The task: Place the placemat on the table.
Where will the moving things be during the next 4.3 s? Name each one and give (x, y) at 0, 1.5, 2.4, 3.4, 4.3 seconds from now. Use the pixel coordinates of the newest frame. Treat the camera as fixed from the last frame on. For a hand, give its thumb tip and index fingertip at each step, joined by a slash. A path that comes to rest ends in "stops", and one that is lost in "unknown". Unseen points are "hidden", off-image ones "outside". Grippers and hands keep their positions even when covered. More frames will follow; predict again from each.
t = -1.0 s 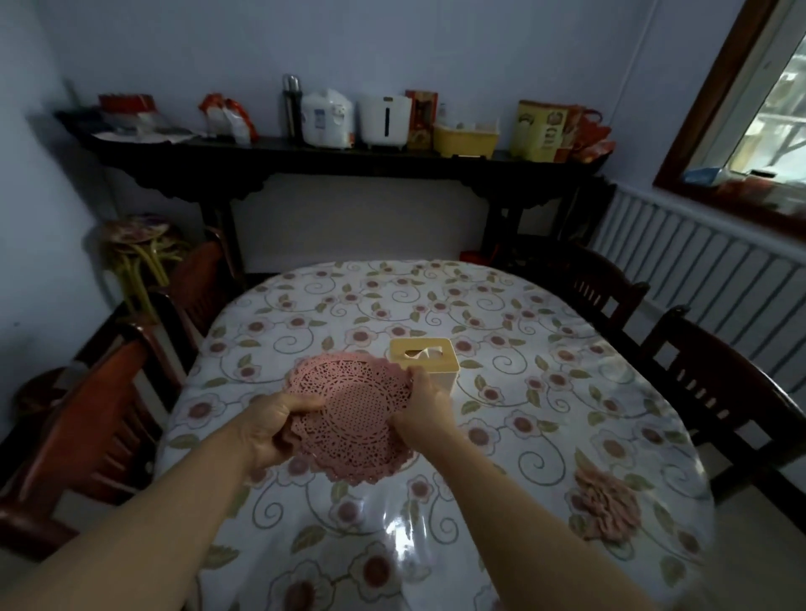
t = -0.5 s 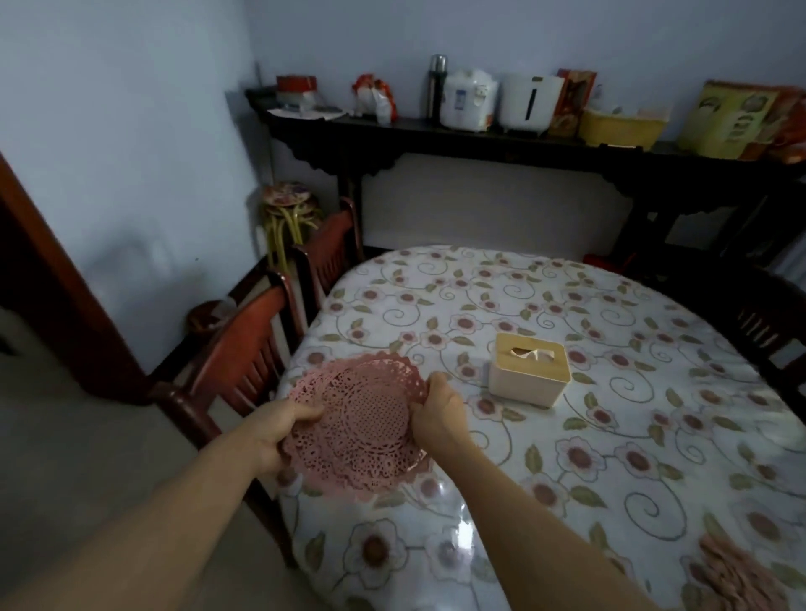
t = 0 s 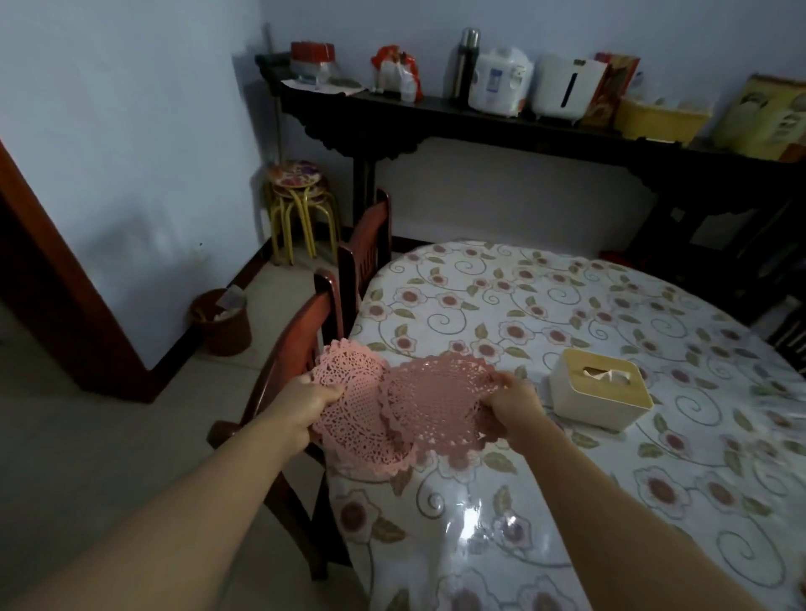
pink lace placemat: (443, 403) (448, 304) stops
pink lace placemat: hidden hidden (436, 399) (447, 420) (427, 412)
pink lace placemat: (354, 408) (416, 320) (372, 384) (398, 425) (590, 592)
left hand: (343, 392)/(346, 380) (408, 307)/(398, 305) (380, 387)/(377, 374) (378, 421)/(370, 407) (614, 589)/(588, 574)
right hand: (493, 402)/(482, 380) (429, 307)/(434, 321) (468, 390)/(479, 385) (464, 418)/(493, 399) (734, 610)/(757, 608)

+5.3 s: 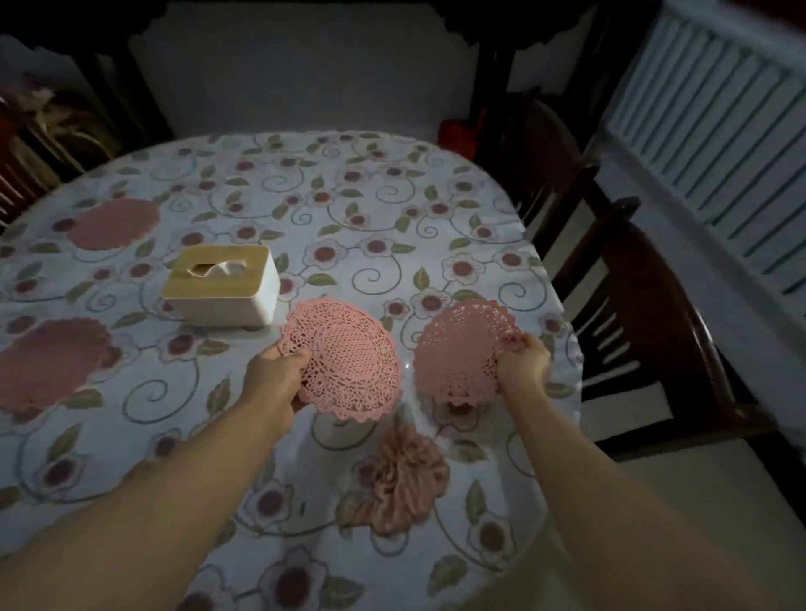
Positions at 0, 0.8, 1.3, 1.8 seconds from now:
pink lace placemat: (467, 352) (468, 383) stops
pink lace placemat: (341, 357) (399, 295) (424, 230) (436, 189)
left hand: (306, 352)/(310, 335) (368, 287)/(360, 286) (376, 235)/(374, 222) (384, 218)/(378, 212)
right hand: (514, 358)/(508, 338) (429, 310)/(444, 308) (458, 245)/(462, 223) (456, 204)/(457, 184)

